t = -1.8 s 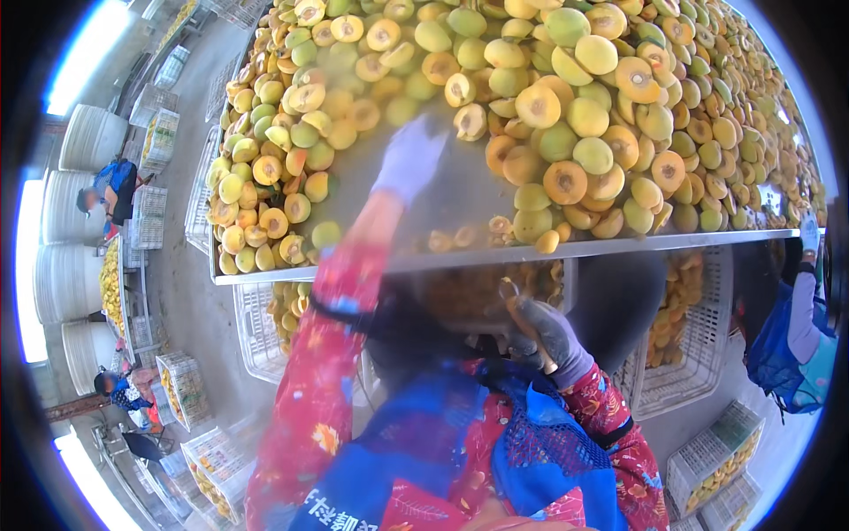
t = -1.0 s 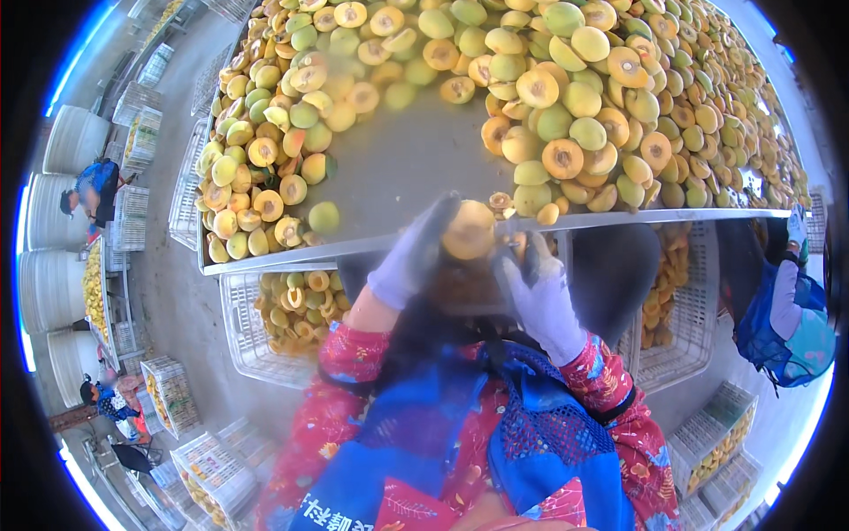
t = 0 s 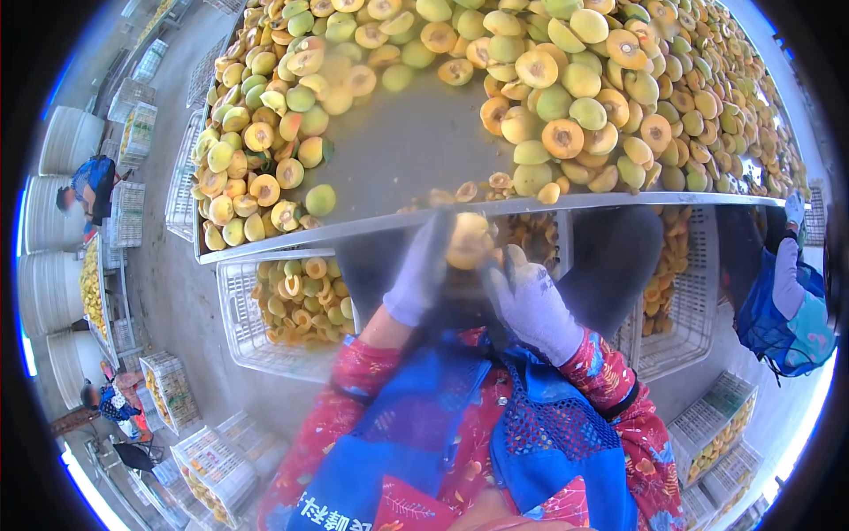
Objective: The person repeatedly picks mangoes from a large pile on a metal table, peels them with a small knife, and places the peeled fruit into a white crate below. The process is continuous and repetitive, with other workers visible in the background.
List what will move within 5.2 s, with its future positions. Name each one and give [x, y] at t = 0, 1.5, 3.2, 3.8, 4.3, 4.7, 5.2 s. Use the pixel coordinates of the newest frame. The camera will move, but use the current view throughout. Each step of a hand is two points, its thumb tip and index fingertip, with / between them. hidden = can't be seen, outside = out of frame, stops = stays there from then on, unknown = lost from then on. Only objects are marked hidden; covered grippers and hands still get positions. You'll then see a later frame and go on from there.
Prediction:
small wooden-handled pitting knife: [501, 259] [504, 294] [527, 267] [501, 253] [492, 266] [505, 294] [508, 297]
yellow fruit half: [467, 240] [485, 249] hidden hidden hidden hidden hidden
yellow fruit half: [496, 115] [496, 115] [481, 113] [470, 231] [473, 235] [478, 248] [487, 256]
left hand: [444, 208]/[478, 221] [495, 255]/[495, 242] [486, 122]/[474, 104] [456, 208]/[471, 208] [475, 240]/[469, 224] [481, 257]/[477, 233] [484, 255]/[490, 237]
right hand: [487, 272]/[501, 266] [485, 297]/[481, 292] [515, 270]/[506, 266] [484, 268]/[501, 255] [480, 271]/[472, 275] [494, 275]/[484, 291] [502, 271]/[495, 294]

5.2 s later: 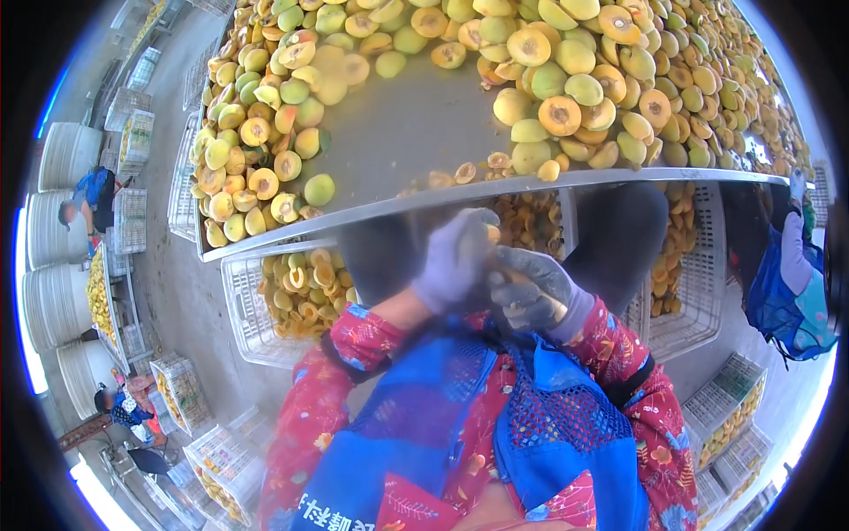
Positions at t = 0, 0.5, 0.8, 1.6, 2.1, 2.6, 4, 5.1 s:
small wooden-handled pitting knife: [512, 276] [507, 279] [504, 246] [547, 239] [502, 234] [501, 257] [508, 248] [523, 264]
yellow fruit half: [490, 235] [489, 240] [435, 248] hidden hidden hidden hidden hidden
yellow-green fruit half: [529, 131] [529, 131] [529, 131] [491, 136] [471, 209] [481, 213] [480, 222] [501, 217]
left hand: [486, 234]/[492, 217] [485, 245]/[485, 231] [419, 251]/[418, 223] [488, 132]/[485, 119] [461, 194]/[468, 177] [483, 222]/[473, 191] [490, 224]/[482, 197] [510, 237]/[495, 200]
right hand: [505, 250]/[498, 273] [480, 270]/[482, 281] [485, 271]/[484, 257] [541, 243]/[531, 249] [493, 255]/[494, 237] [483, 265]/[479, 252] [504, 273]/[498, 255] [514, 228]/[516, 259]

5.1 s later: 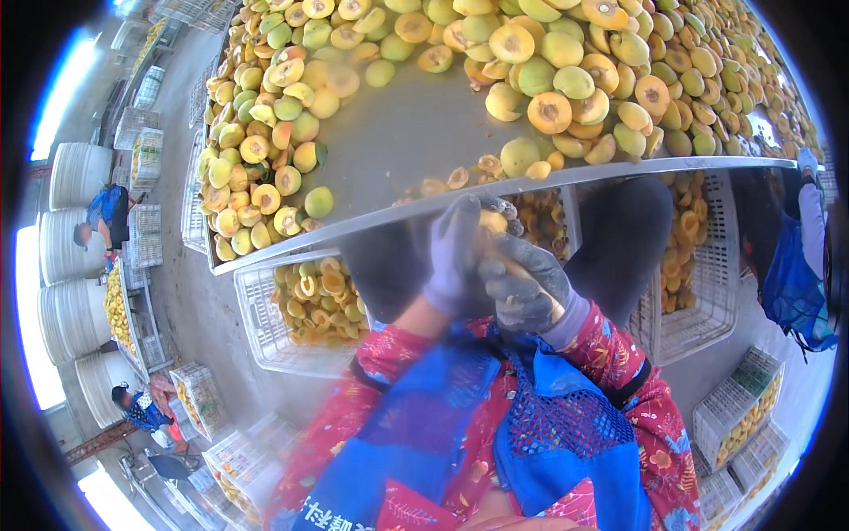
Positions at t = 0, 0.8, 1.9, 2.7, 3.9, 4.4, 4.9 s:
small wooden-handled pitting knife: [515, 271] [530, 261] [497, 247] [505, 272] [465, 245] [482, 268] [480, 257]
yellow-green fruit half: [520, 157] [520, 157] [459, 234] [486, 226] hidden hidden hidden
green-skinned fruit half: [318, 202] [318, 202] [318, 202] [318, 202] [433, 231] [456, 232] [460, 235]
left hand: [503, 243]/[486, 205] [408, 188]/[385, 163] [426, 200]/[466, 198] [476, 232]/[471, 211] [404, 211]/[430, 205] [454, 237]/[450, 211] [454, 236]/[453, 210]
right hand: [505, 234]/[506, 266] [532, 232]/[512, 245] [479, 264]/[499, 251] [500, 238]/[496, 270] [468, 276]/[455, 256] [467, 282]/[453, 254] [481, 286]/[474, 264]

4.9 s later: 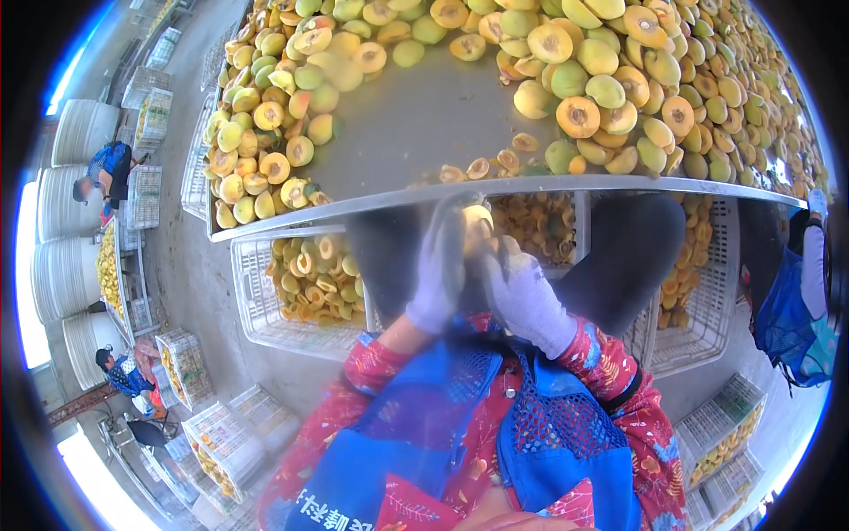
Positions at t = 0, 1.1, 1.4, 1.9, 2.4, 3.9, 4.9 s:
small wooden-handled pitting knife: [494, 250] [507, 279] [496, 260] [496, 285] [494, 271] [518, 269] [616, 261]
green-skinned fruit half: [476, 226] [496, 236] [488, 240] [480, 249] [480, 254] [500, 244] hidden
left hand: [471, 225]/[472, 200] [490, 239]/[493, 227] [497, 245]/[492, 231] [485, 237]/[485, 228] [499, 257]/[491, 244] [498, 259]/[509, 243] [496, 208]/[495, 195]
right hand: [491, 279]/[487, 256] [489, 267]/[477, 274] [487, 278]/[482, 257] [472, 285]/[465, 284] [474, 300]/[480, 287] [504, 280]/[501, 277] [604, 265]/[597, 264]

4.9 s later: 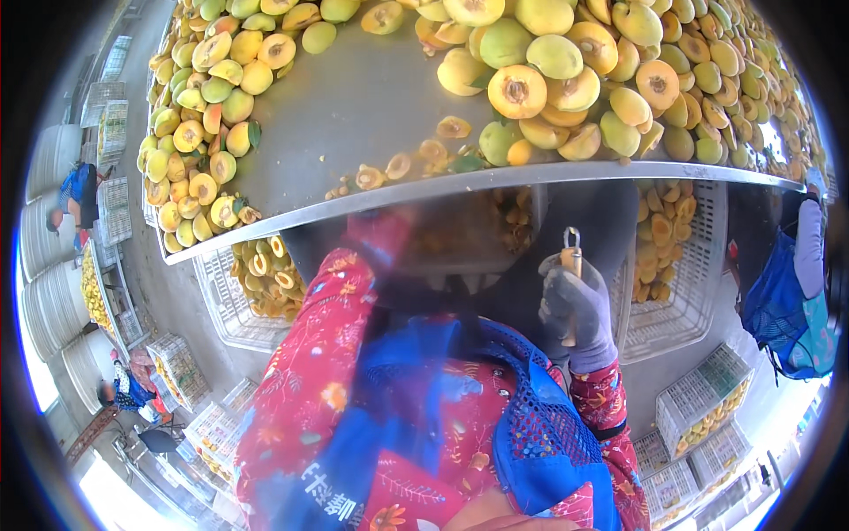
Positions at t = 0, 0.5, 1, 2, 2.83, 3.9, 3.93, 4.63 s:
small wooden-handled pitting knife: [572, 265] [574, 263] [579, 264] [490, 248] [430, 286] outside outside [434, 289]
yellow fruit half: hidden hidden hidden [400, 190] [407, 229] [396, 246] [396, 247] [404, 269]
left hand: [447, 186]/[447, 171] [436, 190]/[435, 177] [614, 115]/[629, 78] [407, 205]/[387, 134] [411, 247]/[400, 212] [348, 229]/[393, 210] [348, 230]/[394, 212] [378, 255]/[410, 230]
right hand: [556, 271]/[548, 267] [562, 266]/[550, 263] [565, 263]/[555, 257] [479, 278]/[479, 263] [418, 295]/[420, 278] outside/[413, 520] outside/[412, 522] [424, 309]/[440, 293]

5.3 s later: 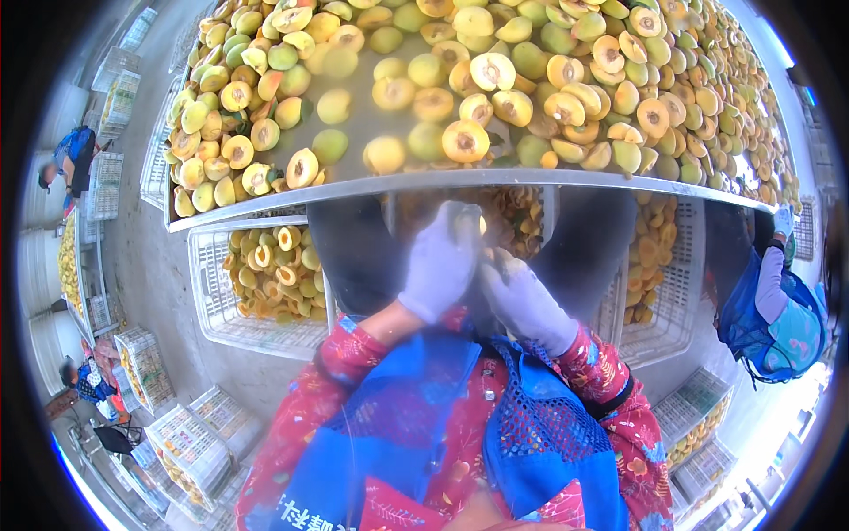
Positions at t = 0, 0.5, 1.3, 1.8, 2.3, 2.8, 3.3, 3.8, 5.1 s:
small wooden-handled pitting knife: [488, 259] [494, 283] [473, 262] [498, 262] [479, 243] [473, 261] [490, 269] [492, 245] [463, 266]
yellow fruit half: [383, 155] [383, 155] [383, 155] [385, 138] [449, 214] [462, 228] [474, 215] [313, 234] hidden
yellow fruit half with pit: [301, 167] [301, 167] [301, 167] [301, 167] [301, 167] [301, 167] [301, 167] [301, 167] [445, 231]
left hand: [471, 223]/[470, 211] [478, 235]/[480, 223] [304, 211]/[283, 192] [382, 131]/[378, 122] [465, 241]/[450, 182] [453, 213]/[460, 204] [470, 230]/[453, 194] [306, 226]/[297, 215] [426, 215]/[435, 200]
right hand: [488, 286]/[478, 266] [493, 255]/[486, 287] [485, 244]/[472, 257] [503, 248]/[483, 270] [472, 271]/[486, 252] [454, 283]/[463, 274] [485, 235]/[477, 267] [502, 225]/[464, 244] [449, 290]/[443, 273]

